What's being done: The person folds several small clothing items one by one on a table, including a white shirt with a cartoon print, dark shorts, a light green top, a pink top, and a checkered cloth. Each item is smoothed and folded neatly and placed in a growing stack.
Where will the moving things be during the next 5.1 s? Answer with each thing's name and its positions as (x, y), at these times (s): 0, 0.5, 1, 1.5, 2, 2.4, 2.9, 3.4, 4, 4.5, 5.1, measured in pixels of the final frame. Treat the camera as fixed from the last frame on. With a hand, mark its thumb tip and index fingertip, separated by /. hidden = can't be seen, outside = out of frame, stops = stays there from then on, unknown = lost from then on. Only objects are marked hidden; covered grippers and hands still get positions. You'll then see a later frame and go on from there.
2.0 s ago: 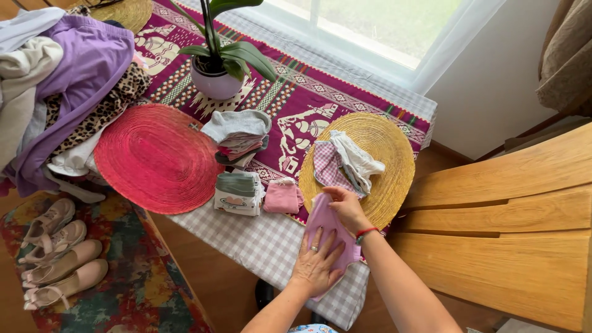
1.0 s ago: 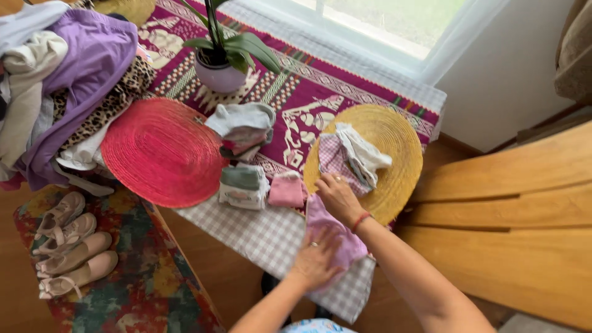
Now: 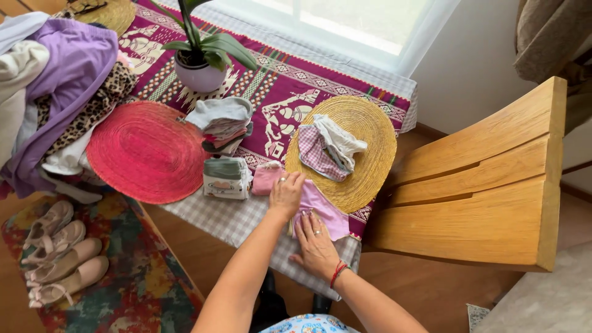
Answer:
lilac-pink underwear: (320, 211) (324, 220) (310, 216) (289, 214) (262, 177) (268, 171) (268, 177) stops
pink checkered underwear: (316, 153) (316, 153) (316, 153) (316, 153) (316, 153) (314, 148) (309, 197) (315, 191) (318, 189) (306, 223) (288, 224)
white dotted underwear: (339, 141) (339, 141) (339, 141) (339, 141) (339, 141) (339, 137) (323, 164) (345, 131) stops
left hand: (300, 190)/(305, 178) (302, 231)/(301, 227) (299, 232)/(291, 223) (279, 216)/(278, 217) (276, 196)/(271, 175) (291, 202)/(280, 170) (292, 193)/(295, 178) (309, 187)/(303, 175) (279, 211)/(289, 199) (276, 222)/(276, 216) (252, 218)/(248, 216)
right hand: (291, 259)/(297, 222) (311, 248)/(310, 237) (321, 195)/(324, 193) (303, 215)/(297, 210) (267, 163)/(265, 162) (325, 175)/(326, 172) (329, 196)/(328, 189) (344, 164)/(345, 146) (348, 216)/(351, 209) (333, 203)/(331, 206) (326, 205)/(327, 200)

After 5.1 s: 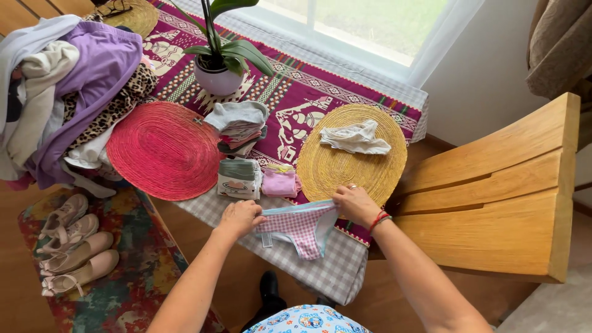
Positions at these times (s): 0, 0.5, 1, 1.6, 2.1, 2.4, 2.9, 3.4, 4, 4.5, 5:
pink checkered underwear: (298, 227) (350, 176) (336, 185) (342, 183) (349, 189) (344, 195) (332, 203) (334, 204) (281, 171) (286, 173) (283, 176)
white dotted underwear: (355, 138) (355, 138) (355, 138) (355, 138) (355, 138) (355, 138) (355, 138) (355, 138) (355, 138) (359, 132) (341, 177)
left hand: (263, 218)/(259, 216) (310, 153)/(310, 149) (325, 214)/(328, 211) (313, 167)/(315, 161) (330, 198)/(331, 195) (326, 214)/(334, 214) (319, 198)/(322, 199) (324, 212)/(322, 211) (293, 193)/(288, 168) (303, 199)/(293, 171) (335, 161)/(331, 155)
right hand: (337, 209)/(337, 204) (366, 216)/(357, 209) (329, 207)/(331, 200) (308, 230)/(318, 197) (321, 229)/(323, 205) (356, 197)/(368, 189) (334, 217)/(327, 215) (331, 227)/(327, 212) (283, 169)/(282, 166) (343, 153)/(339, 145) (345, 166)/(347, 155)

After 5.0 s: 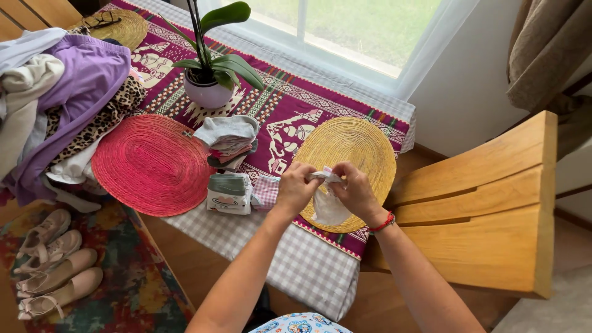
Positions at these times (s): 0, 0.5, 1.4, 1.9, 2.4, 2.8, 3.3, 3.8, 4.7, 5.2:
white dotted underwear: (327, 196) (315, 214) (312, 193) (325, 206) (333, 201) (332, 202) (338, 200) (335, 202) (334, 196) (334, 197)
left hand: (321, 180)/(318, 174) (281, 213)/(282, 209) (257, 189)/(257, 198) (281, 178)/(279, 179) (314, 179)/(303, 168) (324, 225)/(328, 212) (346, 237)/(343, 215) (341, 233)/(343, 224) (345, 234)/(354, 222) (345, 233)/(353, 222)
right hand: (331, 185)/(334, 175) (337, 209)/(341, 203) (368, 210)/(365, 204) (364, 224)/(371, 221) (319, 235)/(309, 233) (351, 209)/(350, 208) (360, 204)/(369, 200) (355, 217)/(357, 224) (334, 182)/(334, 187) (327, 168)/(333, 165)

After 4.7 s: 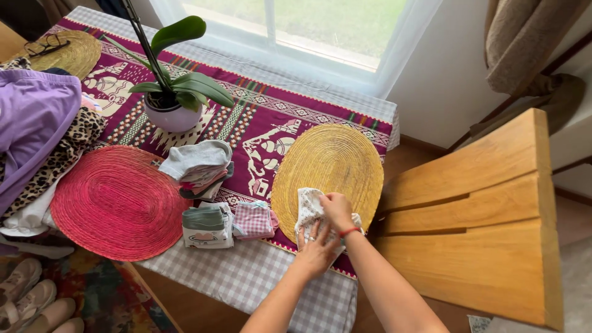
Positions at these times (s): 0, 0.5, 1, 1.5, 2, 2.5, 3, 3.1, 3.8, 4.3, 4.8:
white dotted underwear: (319, 215) (320, 217) (323, 221) (324, 243) (320, 241) (317, 249) (322, 243) (324, 242) (309, 245) (266, 235) (248, 217)
left hand: (336, 253)/(344, 238) (335, 254)/(342, 240) (313, 270)/(310, 264) (296, 204)/(296, 199) (318, 255)/(321, 231) (286, 231)/(290, 229) (305, 270)/(304, 269) (306, 251)/(302, 248) (294, 264)/(304, 257) (254, 247)/(252, 238) (249, 238)/(252, 225)
right hand: (319, 198)/(319, 203) (310, 183)/(316, 179) (348, 233)/(342, 229) (353, 240)/(353, 236) (314, 209)/(313, 203) (303, 242)/(305, 244) (315, 264)/(302, 259) (325, 257)/(312, 246) (319, 227)/(320, 225) (280, 242)/(275, 231) (252, 211)/(245, 199)

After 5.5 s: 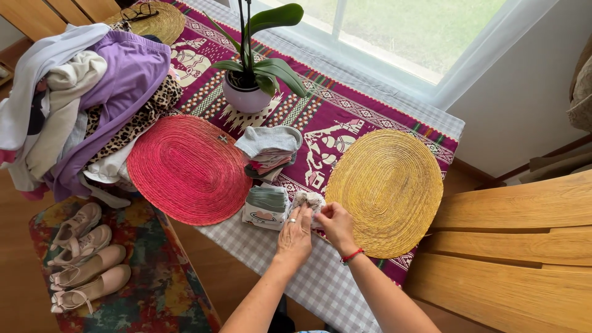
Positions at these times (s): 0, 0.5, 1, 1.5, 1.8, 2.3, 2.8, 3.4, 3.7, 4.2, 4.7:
white dotted underwear: (309, 206) (309, 205) (305, 205) (309, 209) (309, 209) (305, 206) (290, 197) (273, 196) (306, 170) (298, 172) (295, 166)
folded green and cartoon-print stack: (265, 207) (265, 207) (265, 207) (265, 207) (266, 201) (267, 204) (267, 207) (269, 215) (299, 185) (292, 185) (287, 180)
left hand: (303, 229)/(309, 209) (304, 226)/(310, 201) (308, 229)/(312, 208) (259, 216)/(248, 209) (268, 206)/(246, 208) (265, 202)/(243, 202) (264, 203)/(245, 201) (267, 195)/(254, 198) (298, 178)/(282, 180) (300, 175)/(275, 178) (283, 173)/(274, 183)
right hand: (316, 216)/(321, 212) (318, 219)/(320, 219) (296, 223)/(300, 202) (277, 231)/(271, 205) (261, 249)/(263, 205) (294, 209)/(322, 198) (276, 199)/(289, 184) (258, 196)/(271, 187) (297, 182)/(304, 162) (290, 180)/(305, 160) (297, 181)/(293, 161)

